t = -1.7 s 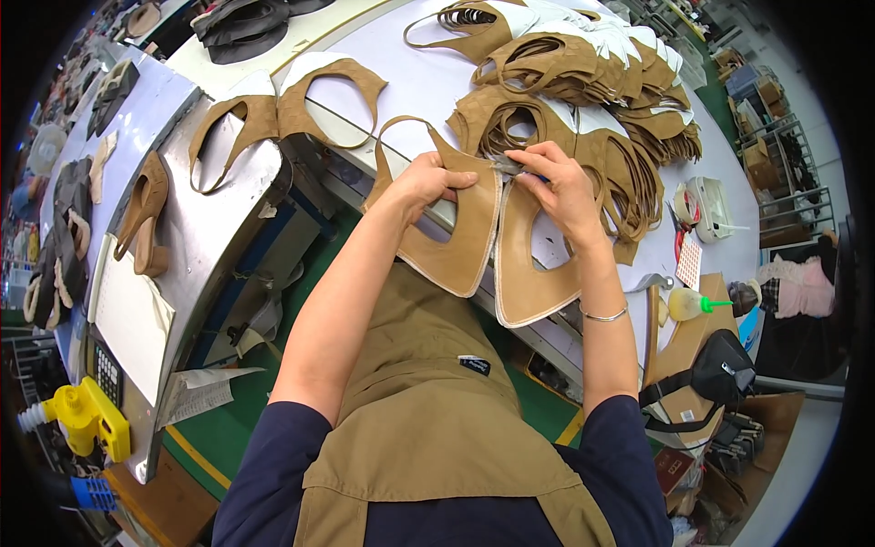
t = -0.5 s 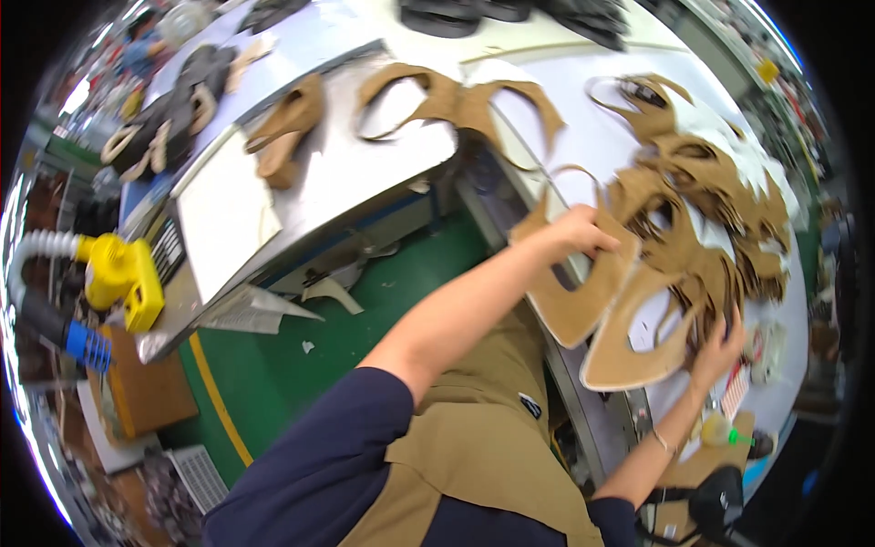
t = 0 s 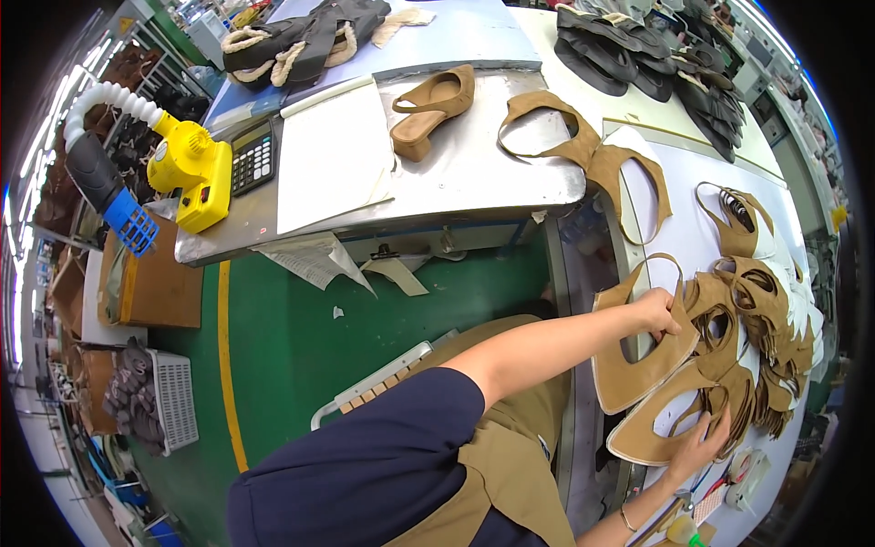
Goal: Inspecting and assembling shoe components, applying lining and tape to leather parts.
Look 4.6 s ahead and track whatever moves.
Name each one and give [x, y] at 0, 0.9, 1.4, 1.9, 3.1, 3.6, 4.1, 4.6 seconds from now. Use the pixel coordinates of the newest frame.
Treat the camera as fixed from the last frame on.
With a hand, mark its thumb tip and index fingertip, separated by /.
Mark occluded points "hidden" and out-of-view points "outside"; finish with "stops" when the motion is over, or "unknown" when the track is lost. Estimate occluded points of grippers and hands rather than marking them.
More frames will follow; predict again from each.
tan slingback heeled shoe: [432, 109] [432, 109] [432, 109] [432, 109] [476, 154] [462, 163] [532, 305] [524, 360]
left hand: [677, 332]/[678, 325] [680, 299]/[672, 318] [681, 301]/[670, 320] [533, 222]/[522, 192] [424, 197]/[433, 154] [451, 207]/[447, 193] [508, 353]/[511, 322] [513, 375]/[521, 325]
right hand: [711, 414]/[730, 404] [717, 402]/[737, 394] [648, 362]/[669, 338] [643, 358]/[664, 333] unknown

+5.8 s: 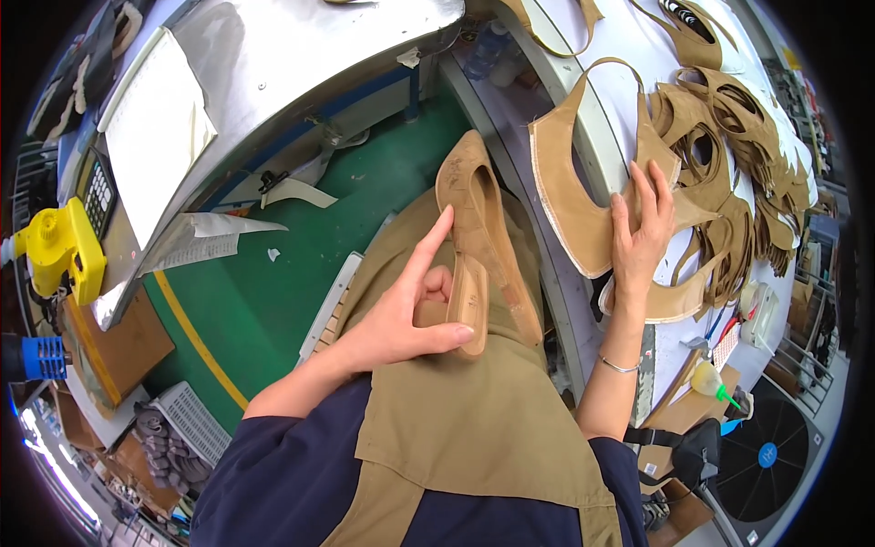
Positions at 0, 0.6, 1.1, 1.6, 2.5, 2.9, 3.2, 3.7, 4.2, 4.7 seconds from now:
tan shoe upper with white toe: [604, 216] [604, 216] [689, 159] stops
tan shoe upper with white toe: [670, 297] [670, 297] [668, 242] stops
tan slingback heeled shoe: [479, 239] [461, 223] [473, 228] [477, 238] [454, 285] [432, 262] [440, 259] [440, 260] [448, 255] [443, 217]
left hand: [466, 332]/[444, 213] [460, 333]/[428, 212] [462, 338]/[436, 214] [469, 344]/[447, 222] [377, 275]/[441, 252] [342, 229]/[418, 234] [354, 227]/[419, 224] [368, 231]/[425, 230] [372, 231]/[414, 242] [435, 281]/[429, 207]
right hand: [618, 197]/[636, 166] [621, 198]/[638, 168] [713, 177]/[735, 165] [500, 197]/[498, 188] [504, 220]/[490, 199] [508, 226]/[493, 220] [518, 232]/[505, 219] [516, 237]/[507, 225] [520, 235]/[512, 227] [493, 220]/[483, 217]

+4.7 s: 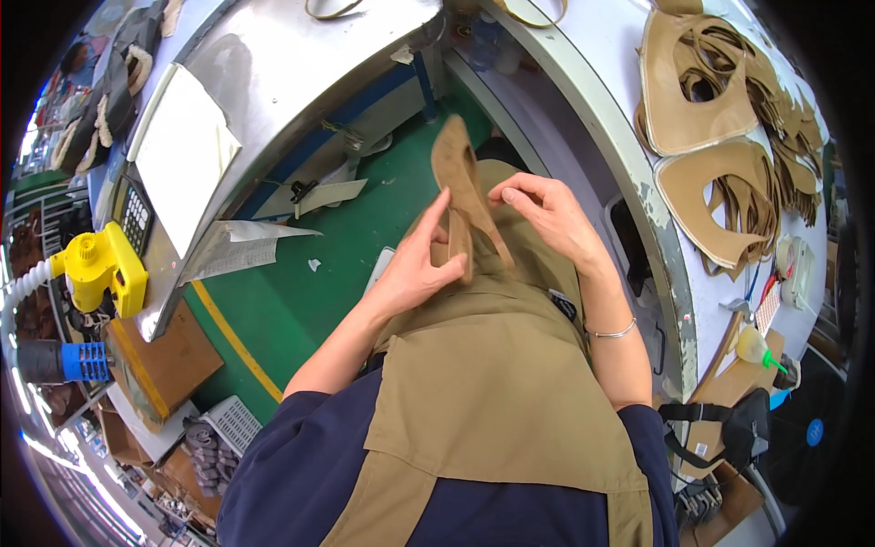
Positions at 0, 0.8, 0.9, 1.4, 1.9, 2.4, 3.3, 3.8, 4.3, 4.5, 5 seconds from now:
tan shoe upper with white toe: [690, 109] [690, 109] [690, 109] [690, 109] [690, 109] [690, 109] [650, 151] [642, 144] [665, 142] [682, 131] [682, 131]
tan shoe upper with white toe: [693, 196] [693, 196] [693, 196] [693, 196] [693, 196] [700, 199] [716, 229] stops
tan slingback heeled shoe: [462, 198] [447, 170] [448, 167] [345, 111] [204, 71] [206, 60] stops
left hand: [460, 259]/[447, 191] [468, 248]/[428, 181] [467, 248]/[429, 179] [337, 189]/[309, 128] [188, 90]/[190, 81] [542, 17]/[543, 6] [603, 79]/[599, 81] [593, 70]/[596, 75] outside outside outside
right hand: [509, 194]/[500, 194] [510, 239]/[503, 233] [511, 238]/[505, 232] [542, 215]/[529, 200] [584, 228]/[573, 217] [709, 272]/[718, 257] [703, 125]/[710, 128] [697, 115]/[698, 108] [714, 71]/[724, 57] outside outside

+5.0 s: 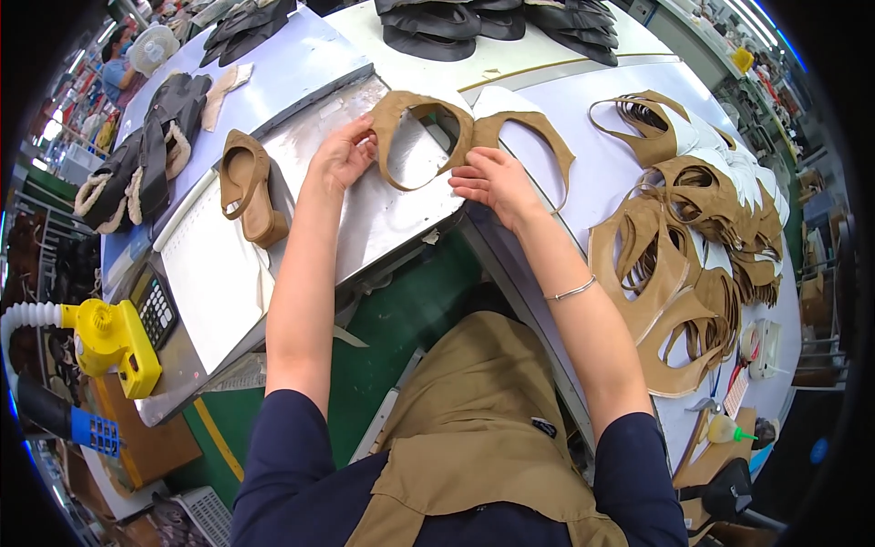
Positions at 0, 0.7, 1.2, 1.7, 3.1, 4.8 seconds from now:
tan shoe upper with white toe: [427, 104] [430, 116] [449, 150] [511, 127] [438, 136] [434, 121]
tan shoe upper with white toe: [517, 118] [517, 118] [517, 118] [517, 118] [528, 143] [532, 127]
left hand: [370, 116]/[370, 120] [378, 143]/[384, 136] [430, 143]/[425, 137] [473, 145]/[447, 117] [486, 194]/[496, 187] [262, 163]/[259, 156]
right hand: [471, 152]/[470, 153] [493, 146]/[481, 145] [489, 172]/[509, 129] [593, 172]/[580, 165] [563, 168]/[583, 154] [596, 272]/[591, 263]

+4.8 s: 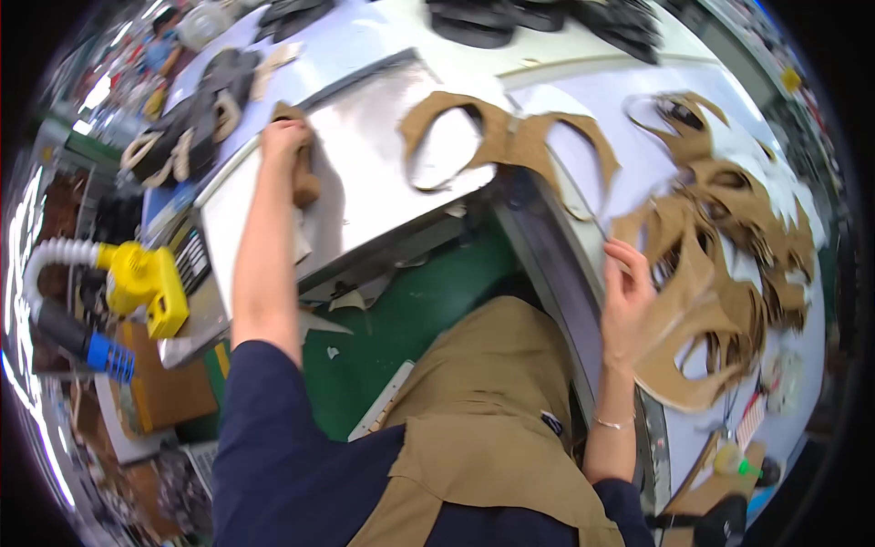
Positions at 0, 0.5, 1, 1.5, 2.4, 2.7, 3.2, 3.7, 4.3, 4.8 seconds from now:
tan shoe upper with white toe: [673, 294] [673, 294] [673, 294] [673, 294] [673, 294] [673, 294] [662, 313] [669, 320] [632, 313] [619, 304]
tan shoe upper with white toe: [670, 369] [670, 369] [690, 368] [682, 363] [681, 364] [675, 361] [671, 360] [676, 369] [674, 366] [663, 361]
tan slingback heeled shoe: [297, 157] [281, 158] [270, 145] [269, 149] [250, 145] [263, 148] [307, 160] stops
left hand: [306, 132]/[303, 126] [294, 129]/[288, 123] [243, 157]/[243, 162] [269, 130]/[269, 142] [253, 133]/[250, 143] [374, 109]/[381, 76] [583, 305]/[635, 298] [601, 301]/[641, 296] [622, 270]/[621, 270] [612, 260]/[613, 261]
right hand: [613, 259]/[608, 249] [679, 362]/[679, 354] [703, 409]/[706, 402] [699, 407]/[702, 399] [683, 412]/[696, 397] [674, 409]/[687, 387] [673, 405]/[682, 390] [678, 406]/[688, 392] [678, 402]/[682, 391] [669, 401]/[674, 392]

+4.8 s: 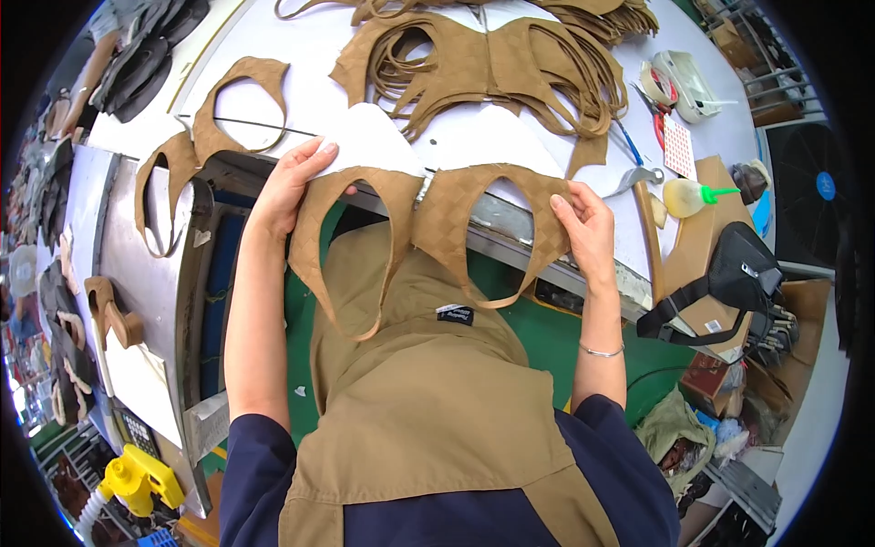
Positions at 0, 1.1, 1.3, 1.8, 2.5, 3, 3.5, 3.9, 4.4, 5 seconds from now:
tan shoe upper with white toe: [364, 174] [358, 147] [361, 123] [369, 104] [380, 106] [382, 166] stops
tan shoe upper with white toe: [498, 171] [514, 129] [495, 93] [495, 118] stops
hammer with wooden handle: [644, 208] [644, 208] [644, 208] [644, 208] [644, 208] [644, 208] [644, 208] [645, 204] [670, 173] [405, 182]
left hand: [337, 141]/[352, 138] [327, 130]/[346, 121] [323, 110]/[341, 104] [301, 213]/[341, 193] [337, 278]/[361, 285] [326, 256]/[338, 235] [391, 230]/[395, 178] [386, 224]/[401, 181] [394, 231]/[407, 189] [397, 232]/[412, 195]
right hand: [552, 200]/[552, 187] [579, 151]/[581, 134] [572, 87]/[576, 74] [380, 42]/[374, 44] [378, 33]/[373, 53] [363, 109]/[382, 113] [402, 108]/[402, 86] [642, 208]/[650, 183] [676, 138]/[670, 132] [408, 174]/[394, 142]

